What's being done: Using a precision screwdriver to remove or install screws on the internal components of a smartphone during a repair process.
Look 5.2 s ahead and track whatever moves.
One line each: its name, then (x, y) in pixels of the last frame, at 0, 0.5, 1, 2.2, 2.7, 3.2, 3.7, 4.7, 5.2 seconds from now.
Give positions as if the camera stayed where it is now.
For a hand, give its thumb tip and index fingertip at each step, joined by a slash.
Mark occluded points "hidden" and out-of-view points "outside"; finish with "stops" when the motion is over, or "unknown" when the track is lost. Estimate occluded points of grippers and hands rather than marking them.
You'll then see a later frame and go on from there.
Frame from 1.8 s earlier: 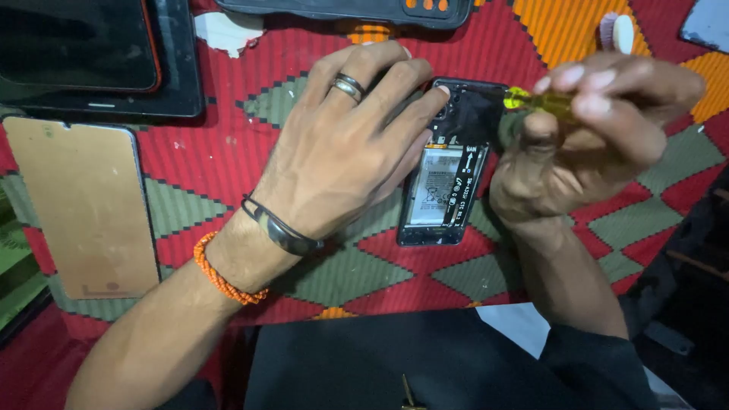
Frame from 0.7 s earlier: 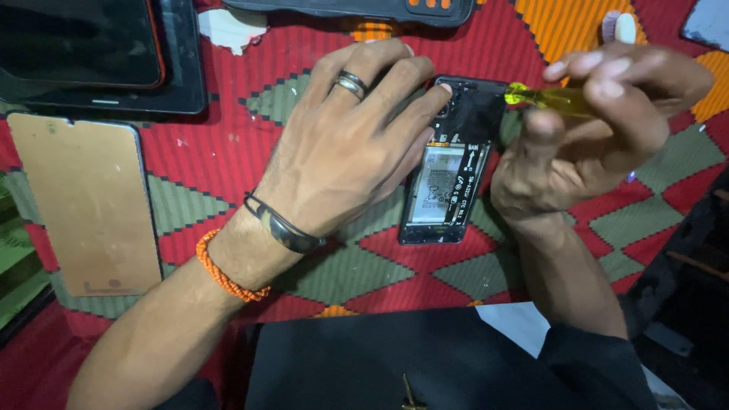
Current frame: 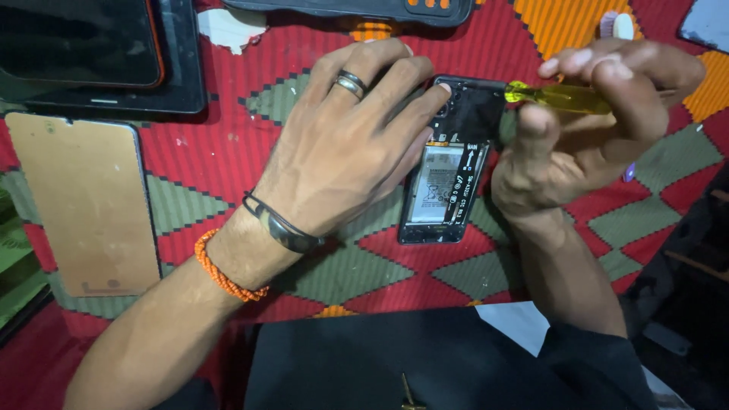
yellow-handled precision screwdriver: (543, 96) (555, 79) (546, 90) (548, 91) (543, 98) (540, 96) (542, 98) (562, 100) (553, 90)
right hand: (535, 107)/(596, 78) (587, 96)/(668, 67) (558, 112)/(604, 87) (562, 99)/(639, 85) (557, 123)/(606, 86) (552, 103)/(593, 94) (556, 102)/(620, 106) (581, 100)/(644, 95) (560, 86)/(620, 86)

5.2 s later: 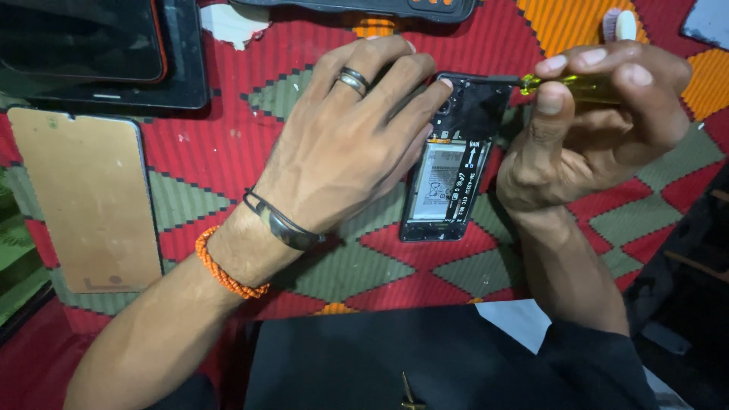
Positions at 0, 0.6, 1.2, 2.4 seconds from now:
right hand: (563, 81)/(624, 81) (563, 86)/(617, 86) (563, 90)/(622, 86) (574, 96)/(627, 66)

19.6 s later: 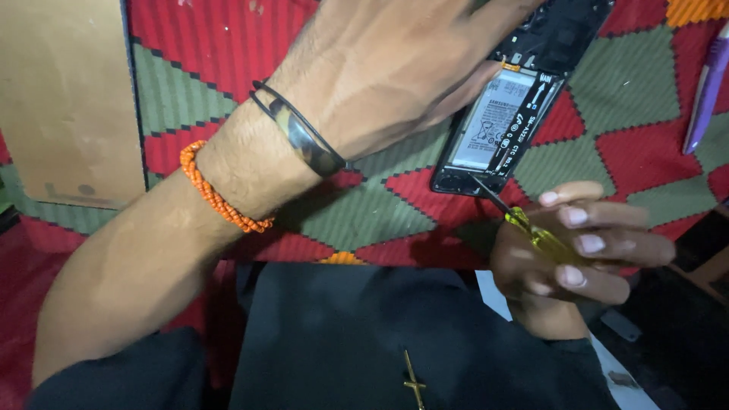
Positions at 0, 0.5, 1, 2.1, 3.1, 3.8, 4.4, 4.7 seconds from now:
yellow-handled precision screwdriver: (534, 233) (534, 232) (533, 220) (539, 218) (534, 227) (531, 227) (576, 224) (583, 223)
right hand: (543, 275)/(562, 268) (540, 255)/(591, 266) (570, 259)/(575, 265) (557, 259)/(583, 263) (534, 238)/(575, 269) (535, 242)/(561, 266) (635, 300)/(632, 269) (627, 275)/(648, 263)

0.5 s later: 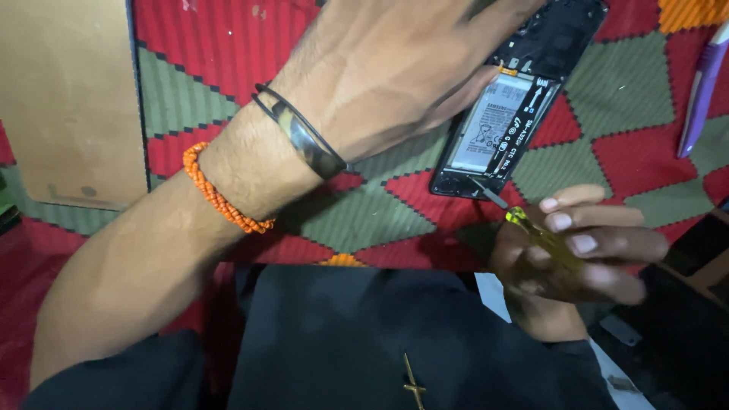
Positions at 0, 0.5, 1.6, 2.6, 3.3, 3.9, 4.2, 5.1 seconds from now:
yellow-handled precision screwdriver: (533, 231) (533, 220) (538, 217) (534, 227) (531, 227) (576, 224) (582, 223) (583, 228)
right hand: (540, 255)/(590, 265) (569, 259)/(574, 265) (556, 258)/(582, 263) (534, 238)/(575, 268) (534, 242)/(561, 265) (634, 300)/(631, 269) (626, 274)/(647, 262) (607, 243)/(646, 269)

